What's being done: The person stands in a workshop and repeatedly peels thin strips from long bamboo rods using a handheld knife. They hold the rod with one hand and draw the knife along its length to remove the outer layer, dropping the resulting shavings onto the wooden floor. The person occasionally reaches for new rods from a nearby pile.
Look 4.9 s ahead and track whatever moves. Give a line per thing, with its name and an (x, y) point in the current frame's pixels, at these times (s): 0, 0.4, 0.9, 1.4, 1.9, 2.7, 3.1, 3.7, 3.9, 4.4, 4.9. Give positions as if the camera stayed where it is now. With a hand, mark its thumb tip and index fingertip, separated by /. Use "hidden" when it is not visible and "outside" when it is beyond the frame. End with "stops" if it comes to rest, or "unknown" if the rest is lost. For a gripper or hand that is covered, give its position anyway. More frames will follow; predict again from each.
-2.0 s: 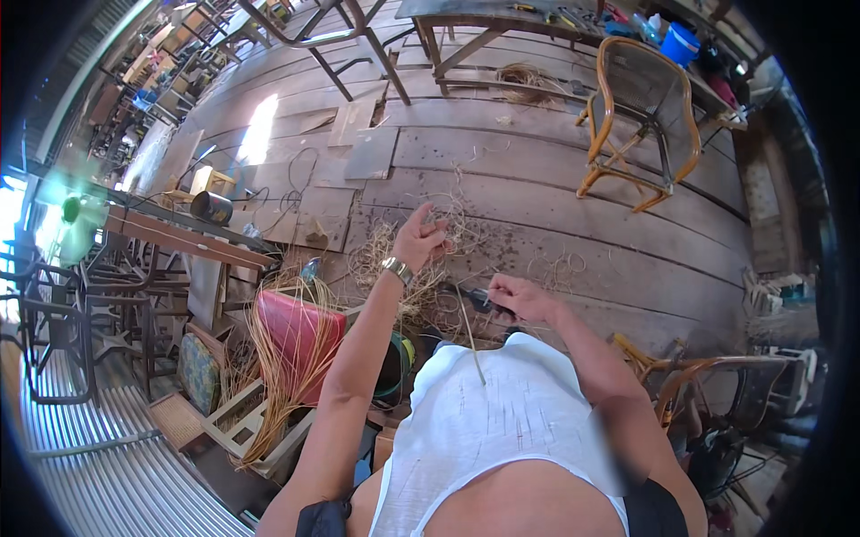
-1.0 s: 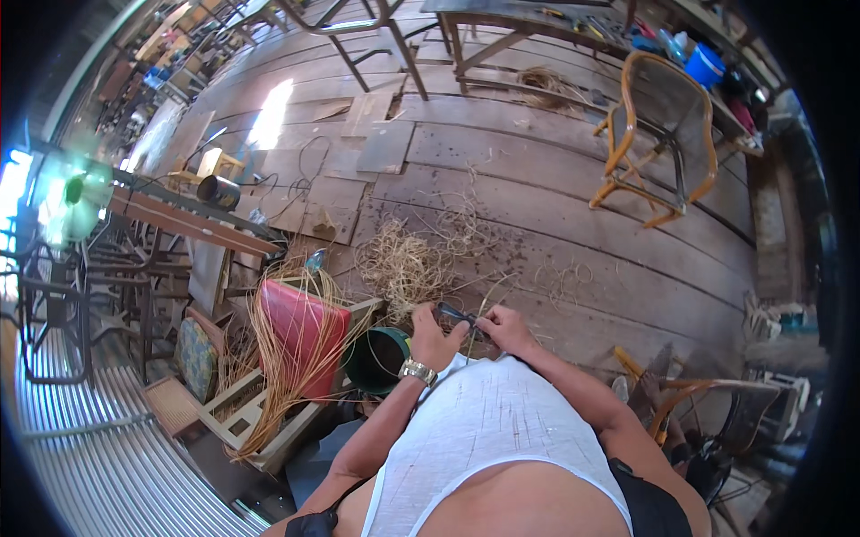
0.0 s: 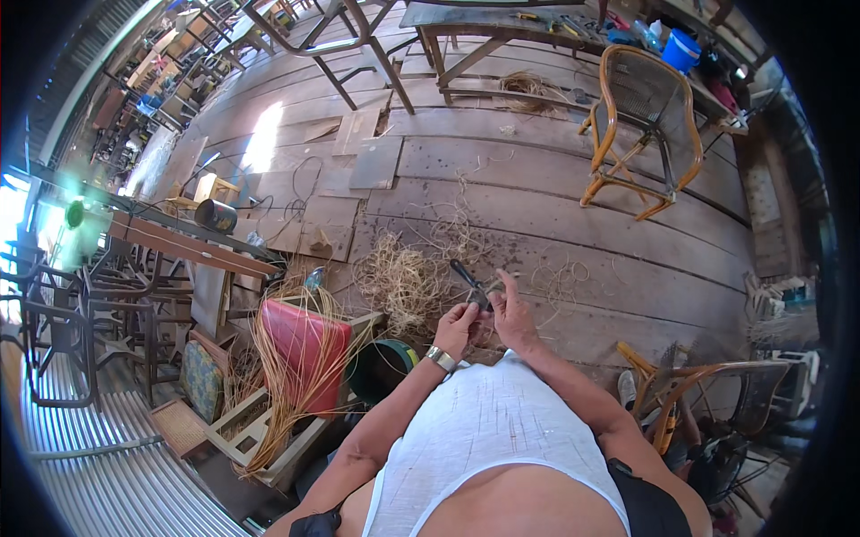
dark-bladed knife: (477, 287) (474, 290) (466, 303) (462, 311) (512, 242) (448, 326) (551, 192) (461, 350) (483, 351) (573, 252) (438, 311)
long thin bamboo strip: (488, 286) (494, 278) (495, 288) (481, 306) (451, 339) (462, 313) (452, 374) (471, 311) (473, 322) (405, 343) (433, 349)
left hand: (474, 305)/(480, 309) (481, 314)/(482, 318) (476, 325)/(474, 329) (473, 322)/(470, 335) (398, 402)/(396, 412) (455, 344)/(452, 355) (368, 454)/(371, 463) (430, 277)/(449, 291) (407, 256)/(424, 265) (411, 363)/(415, 376) (416, 354)/(419, 350)
right hand: (492, 295)/(501, 286) (487, 296)/(493, 303) (479, 308)/(486, 318) (473, 310)/(481, 320) (525, 240)/(531, 253) (455, 320)/(466, 328) (558, 184)/(561, 196) (473, 348)/(477, 340) (495, 345)/(498, 346) (576, 253)/(576, 262) (449, 308)/(457, 316)

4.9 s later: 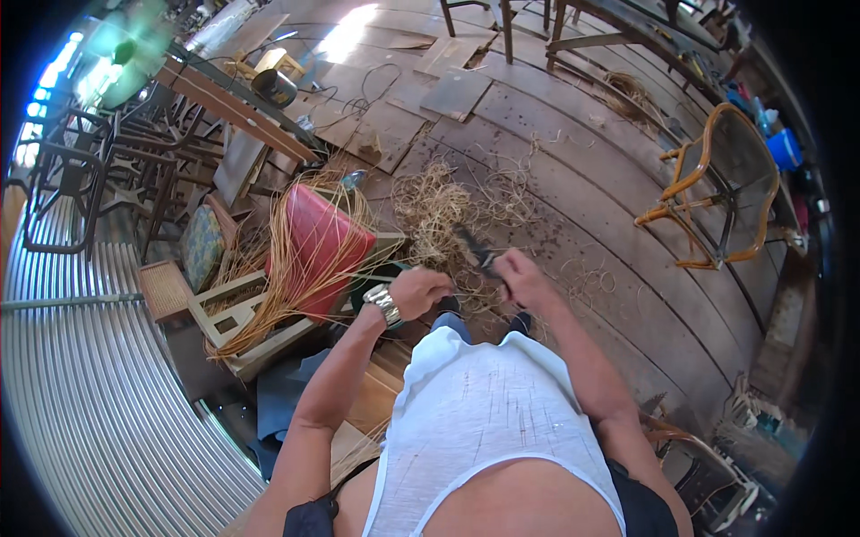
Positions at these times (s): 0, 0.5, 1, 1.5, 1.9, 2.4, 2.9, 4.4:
dark-bladed knife: (484, 258) (577, 239) (731, 274) (587, 297) (520, 269) (512, 278) (584, 255) (523, 266)
long thin bamboo strip: (464, 294) (513, 296) (439, 299) (441, 250) (532, 271) (541, 275) (501, 308) (555, 263)
left hand: (444, 292)/(448, 289) (507, 317)/(508, 321) (300, 296)/(297, 295) (438, 261)/(440, 261) (515, 291)/(511, 298) (514, 296)/(501, 300) (366, 356)/(360, 340) (527, 279)/(516, 289)
right hand: (497, 261)/(500, 271) (583, 239)/(573, 244) (733, 278)/(723, 278) (596, 294)/(597, 299) (532, 280)/(535, 285) (524, 279)/(526, 295) (592, 255)/(591, 269) (538, 269)/(539, 285)

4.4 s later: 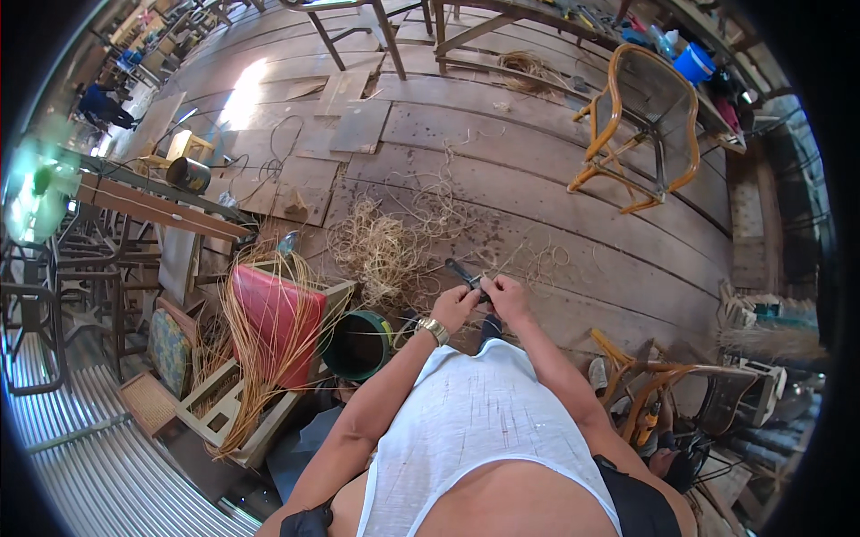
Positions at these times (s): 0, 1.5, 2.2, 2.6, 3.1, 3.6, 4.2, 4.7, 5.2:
dark-bladed knife: (470, 281) (628, 260) (637, 221) (581, 279) (424, 341) (474, 292) (376, 356) (325, 306) (401, 404)
long thin bamboo strip: (500, 267) (403, 342) (303, 349) (342, 306) (426, 365) (409, 421) (403, 407) (409, 391) (345, 446)
left hand: (478, 293)/(471, 304) (265, 374)/(264, 377) (202, 374)/(211, 373) (340, 322)/(345, 323) (414, 382)/(414, 383) (342, 509)/(341, 511) (403, 459)/(391, 451) (458, 451)/(466, 441) (383, 447)/(384, 439)
right hand: (486, 278)/(492, 293) (636, 254)/(641, 265) (650, 227)/(653, 231) (589, 275)/(592, 285) (429, 333)/(439, 336) (477, 284)/(486, 282) (380, 347)/(391, 338) (326, 300)/(339, 306) (400, 403)/(411, 397)

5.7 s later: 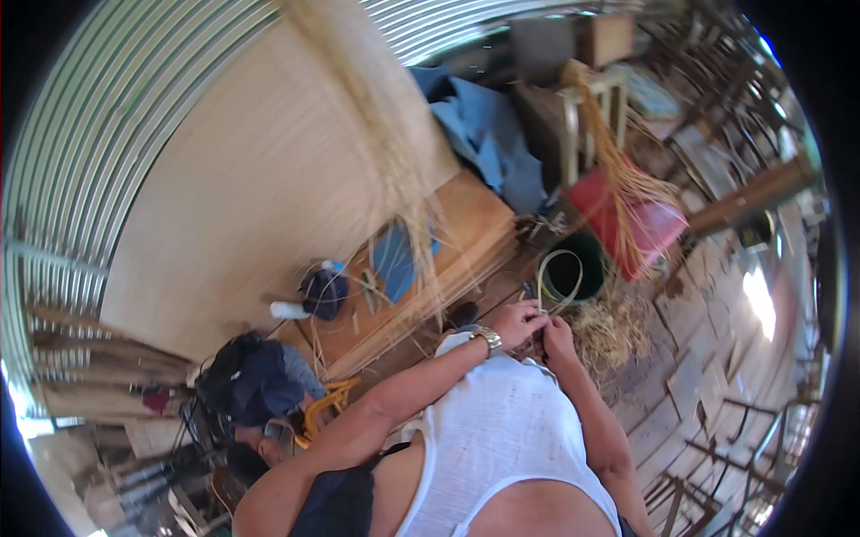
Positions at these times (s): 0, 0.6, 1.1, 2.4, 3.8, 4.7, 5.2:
dark-bladed knife: (529, 295) (520, 342) (655, 424) (502, 335) hidden (565, 443) (577, 361)
long thin bamboo strip: (560, 254) (432, 321) (308, 298) hidden hidden hidden hidden
long thin bamboo strip: hidden hidden hidden hidden (557, 288) (389, 281) (301, 265)
left hand: (543, 320)/(539, 317) (367, 270)/(379, 273) (273, 305)/(272, 311) (470, 307)/(470, 291) (556, 322)/(553, 316) (377, 278)/(384, 278) (274, 267)/(262, 258)
right hand: (544, 315)/(537, 323) (533, 341)/(538, 344) (659, 419)/(662, 425) (510, 340)/(517, 344) (427, 513)/(425, 517) (569, 441)/(570, 446) (587, 361)/(589, 370)

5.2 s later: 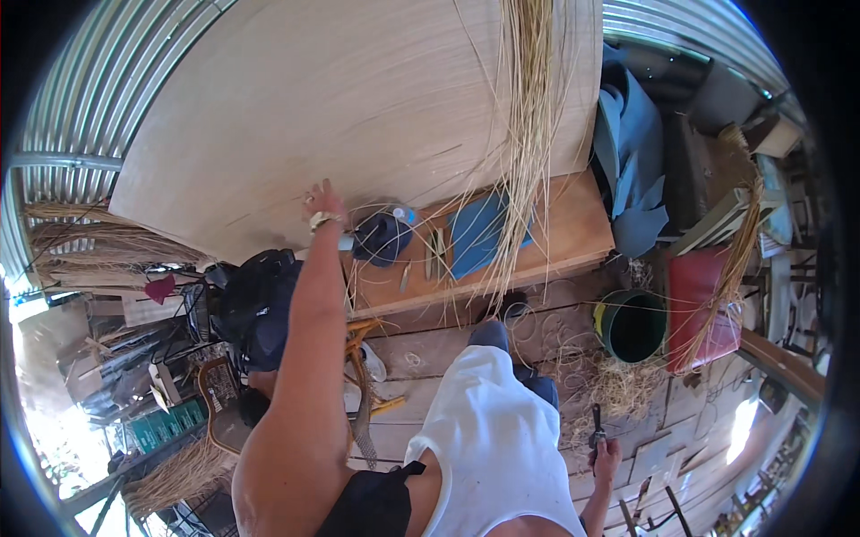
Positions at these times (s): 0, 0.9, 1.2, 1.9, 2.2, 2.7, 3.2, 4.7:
dark-bladed knife: (597, 432) (542, 457) (525, 497) (563, 512) (549, 499) (591, 474) (538, 452) (500, 464)
left hand: (336, 198)/(323, 181) (535, 461)/(545, 455) (547, 476)/(560, 472) (472, 340)/(464, 331) (568, 474)/(593, 468) (591, 471)/(600, 471) (633, 401)/(641, 397) (689, 332)/(687, 332)
right hand: (603, 437)/(601, 445) (537, 463)/(528, 463) (524, 505)/(517, 502) (559, 521)/(551, 522) (545, 508)/(537, 509) (600, 469)/(594, 466) (539, 460)/(528, 461) (499, 471)/(489, 471)

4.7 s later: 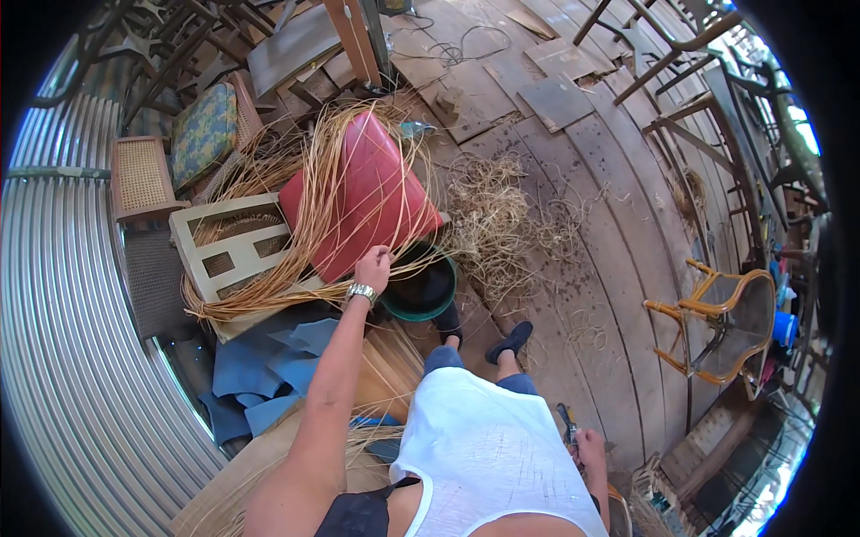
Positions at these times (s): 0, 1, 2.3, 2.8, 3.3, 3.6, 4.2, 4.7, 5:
dark-bladed knife: (571, 431) (558, 431) (647, 372) (631, 336) (672, 347) (603, 314) (659, 321) (597, 340) (598, 309)
long thin bamboo strip: (398, 252) (400, 262) (507, 357) (489, 327) (579, 341) (639, 352) (602, 296) (638, 313) (624, 304)
left hand: (384, 254)/(386, 250) (389, 265)/(384, 264) (412, 342)/(409, 340) (608, 359)/(607, 353) (452, 317)/(442, 309) (587, 333)/(577, 328) (515, 236)/(513, 246) (612, 313)/(609, 313) (579, 341)/(574, 338)
right hand: (578, 430)/(577, 441) (567, 432)/(566, 441) (655, 379)/(654, 378) (640, 343)/(636, 345) (676, 354)/(672, 356) (621, 324)/(618, 322) (667, 330)/(662, 333) (609, 338)/(605, 343) (614, 316)/(608, 319)

